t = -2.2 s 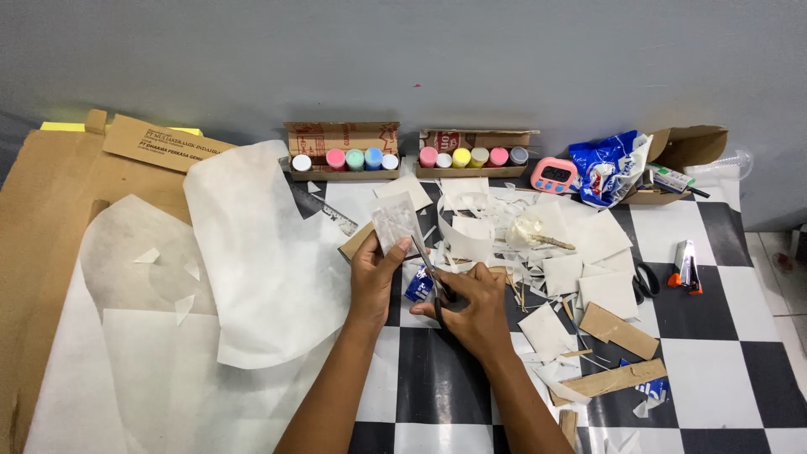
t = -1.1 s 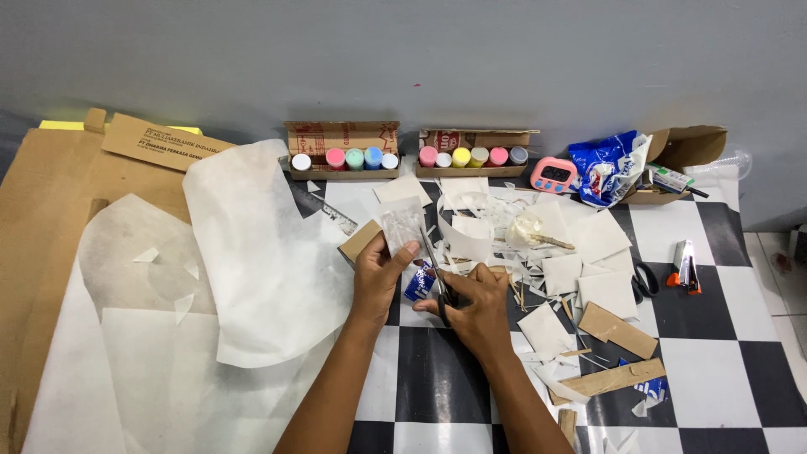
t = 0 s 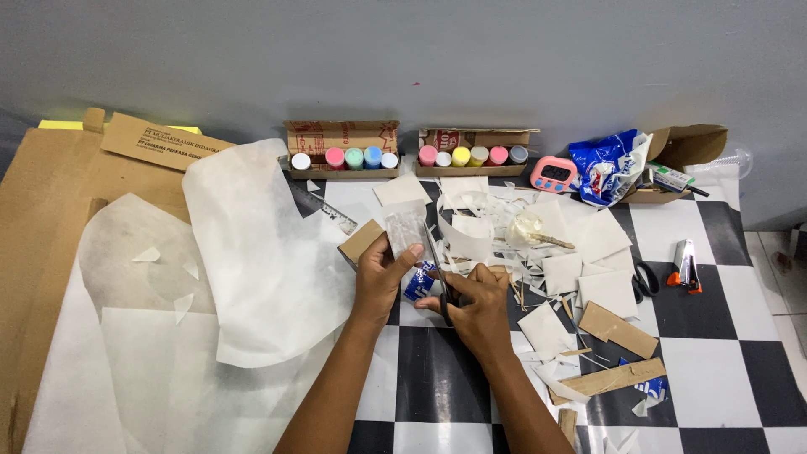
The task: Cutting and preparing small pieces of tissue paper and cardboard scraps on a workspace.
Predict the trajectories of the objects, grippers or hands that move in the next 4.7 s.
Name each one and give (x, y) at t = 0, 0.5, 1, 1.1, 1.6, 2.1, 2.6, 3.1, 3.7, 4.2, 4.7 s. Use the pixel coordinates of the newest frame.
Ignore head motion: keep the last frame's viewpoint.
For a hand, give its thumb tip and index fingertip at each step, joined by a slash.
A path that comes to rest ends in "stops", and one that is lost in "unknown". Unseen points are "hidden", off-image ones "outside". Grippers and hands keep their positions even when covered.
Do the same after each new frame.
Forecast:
black-handled scissors: (440, 279) (442, 277) (444, 276) (445, 274) (444, 275) (443, 275) (444, 275) (446, 273) (449, 272) (452, 272) (461, 270)
small translucent tissue paper square: (407, 235) (412, 236) (412, 237) (416, 238) (412, 237) (411, 237) (410, 235) (417, 239) (422, 241) (429, 243) (432, 245)
left hand: (425, 243)/(420, 242) (428, 248)/(421, 243) (430, 249)/(423, 245) (431, 253)/(427, 246) (429, 249)/(422, 245) (429, 248)/(422, 248) (429, 245)/(420, 244) (432, 253)/(426, 246) (436, 259)/(429, 254) (440, 261)/(435, 255) (440, 262)/(434, 259)
right hand: (417, 302)/(431, 273) (418, 301)/(434, 273) (420, 300)/(436, 274) (421, 300)/(437, 272) (420, 300)/(436, 269) (421, 303)/(440, 270) (422, 300)/(438, 273) (424, 299)/(440, 272) (422, 295)/(444, 285) (427, 295)/(447, 282) (435, 291)/(451, 272)

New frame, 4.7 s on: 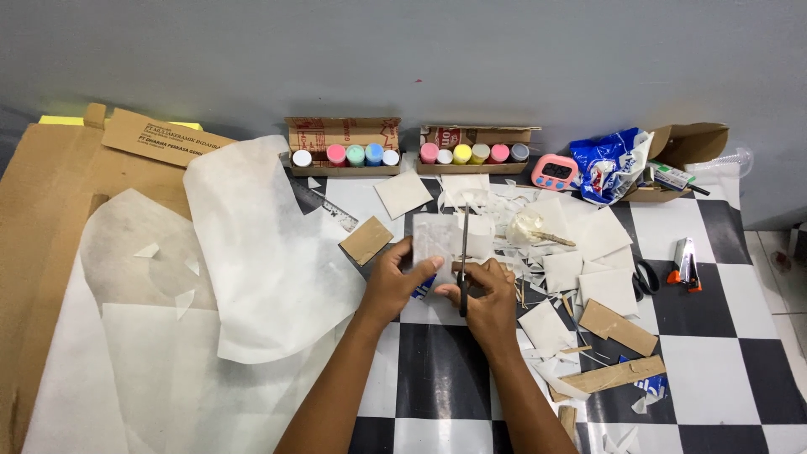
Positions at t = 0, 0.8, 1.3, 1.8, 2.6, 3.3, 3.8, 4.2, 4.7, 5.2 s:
black-handled scissors: (463, 267) (483, 265) (462, 273) (462, 271) (459, 272) (476, 264) (474, 265) (485, 262) (492, 262) (451, 277)
small translucent tissue paper square: (434, 242) (437, 250) (417, 267) (417, 268) (413, 271) (422, 259) (423, 257) (440, 268) (436, 262) (400, 236)
left hand: (442, 259)/(436, 256) (451, 269)/(442, 264) (439, 261)/(427, 263) (437, 252)/(424, 257) (433, 253)/(419, 263) (444, 255)/(431, 261) (438, 250)/(430, 257) (457, 274)/(442, 274) (450, 263)/(439, 262) (421, 240)/(415, 231)
right hand: (437, 288)/(453, 269) (447, 274)/(452, 271) (433, 288)/(438, 286) (434, 288)/(438, 287) (431, 289)/(434, 287) (448, 273)/(446, 277) (444, 277)/(445, 277) (453, 270)/(457, 266) (458, 265)/(460, 266) (422, 301)/(435, 262)

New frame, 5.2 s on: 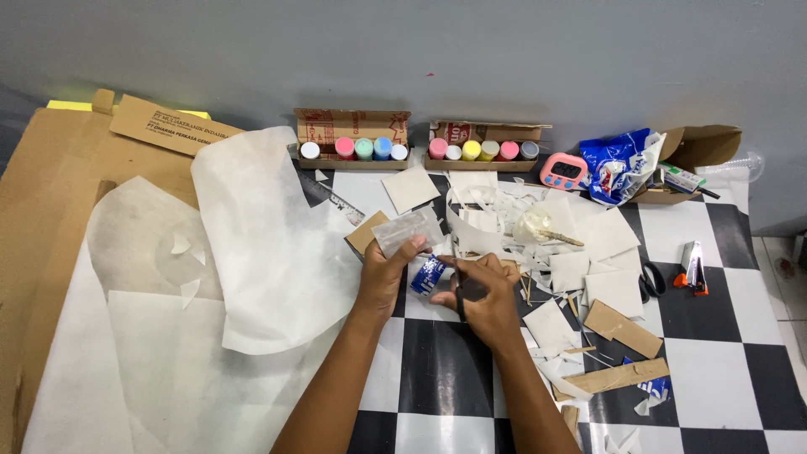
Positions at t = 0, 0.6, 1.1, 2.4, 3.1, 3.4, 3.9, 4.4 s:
black-handled scissors: (456, 275) (447, 278) (447, 278) (451, 274) (460, 269) (461, 266) (473, 265) (466, 273)
left hand: (428, 237)/(422, 228) (427, 241)/(417, 227) (429, 239)/(419, 229) (437, 249)/(427, 232) (438, 245)/(431, 242) (434, 237)/(425, 235) (439, 236)/(424, 222) (427, 241)/(418, 232)
right hand: (427, 298)/(441, 260) (427, 304)/(436, 269) (428, 303)/(437, 272) (426, 300)/(437, 273) (436, 284)/(449, 267) (438, 283)/(468, 271) (457, 275)/(478, 261) (465, 292)/(478, 289)

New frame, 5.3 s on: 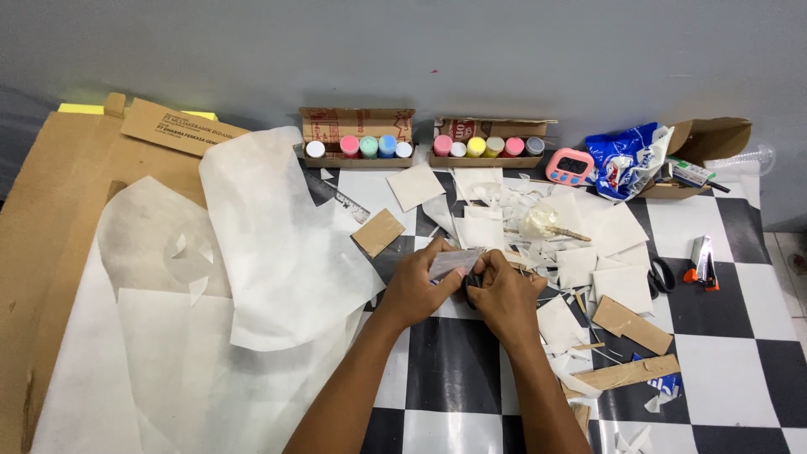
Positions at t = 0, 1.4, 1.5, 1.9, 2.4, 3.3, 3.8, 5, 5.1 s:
small translucent tissue paper square: (455, 262) (454, 259) (455, 255) (446, 247) (448, 244) (452, 247) (454, 249) (456, 255) (457, 256)
left hand: (463, 274)/(453, 268) (457, 272)/(452, 257) (459, 272)/(452, 252) (448, 257)/(442, 246) (449, 253)/(445, 243) (449, 256)/(446, 250) (453, 257)/(450, 246) (451, 259)/(451, 252) (454, 261)/(454, 256)
right hand: (476, 296)/(479, 276) (490, 253)/(490, 255) (497, 250)/(493, 256) (500, 249)/(492, 253) (499, 252)/(502, 257) (508, 258)/(499, 267) (515, 253)/(505, 259) (488, 256)/(492, 242) (475, 261)/(483, 245)

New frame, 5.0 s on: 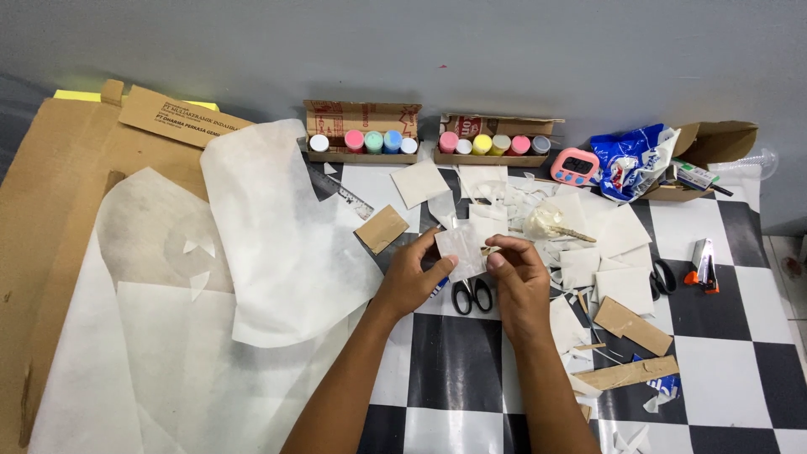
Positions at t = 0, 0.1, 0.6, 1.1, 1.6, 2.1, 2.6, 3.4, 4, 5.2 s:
small translucent tissue paper square: (460, 252) (461, 253) (483, 244) (482, 245) (474, 247) stops
left hand: (456, 256)/(456, 249) (459, 258)/(458, 253) (451, 240)/(457, 234) (446, 242)/(445, 220) (446, 242)/(442, 221) (446, 240)/(444, 219) (443, 236)/(444, 217) (438, 233)/(438, 213) (436, 230)/(437, 217) (442, 237)/(435, 214)

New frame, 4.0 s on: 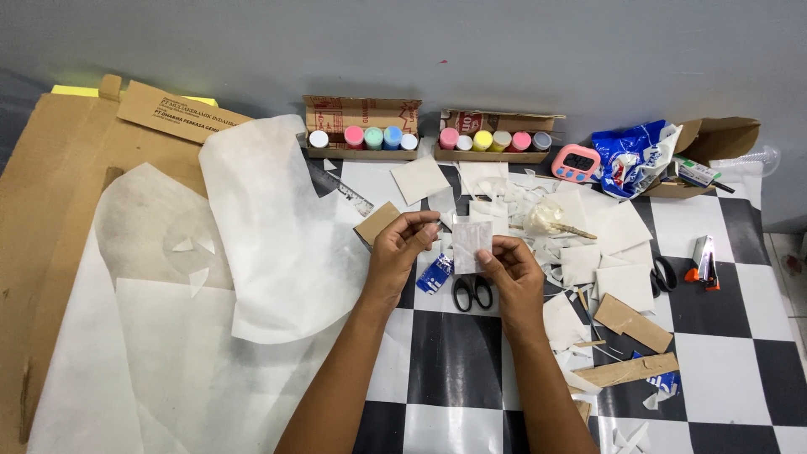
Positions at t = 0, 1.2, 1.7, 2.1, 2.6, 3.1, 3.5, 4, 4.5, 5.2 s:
small translucent tissue paper square: (473, 246) (470, 248) (470, 246) (470, 249) (466, 249) (464, 249) (466, 255) (464, 257) (461, 266) (460, 265)
left hand: (436, 228)/(437, 215) (442, 235)/(435, 212) (461, 254)/(452, 220) (460, 254)/(457, 236) (459, 253)/(457, 233) (457, 256)/(456, 233) (458, 261)/(459, 239) (456, 252)/(457, 243) (459, 259)/(458, 253) (457, 244)/(458, 248)
right hand: (480, 250)/(486, 240) (478, 251)/(484, 241) (476, 252)/(482, 243) (481, 250)/(483, 250) (475, 253)/(478, 251) (472, 253)/(476, 250) (476, 253)/(476, 251) (472, 253)/(475, 253) stops

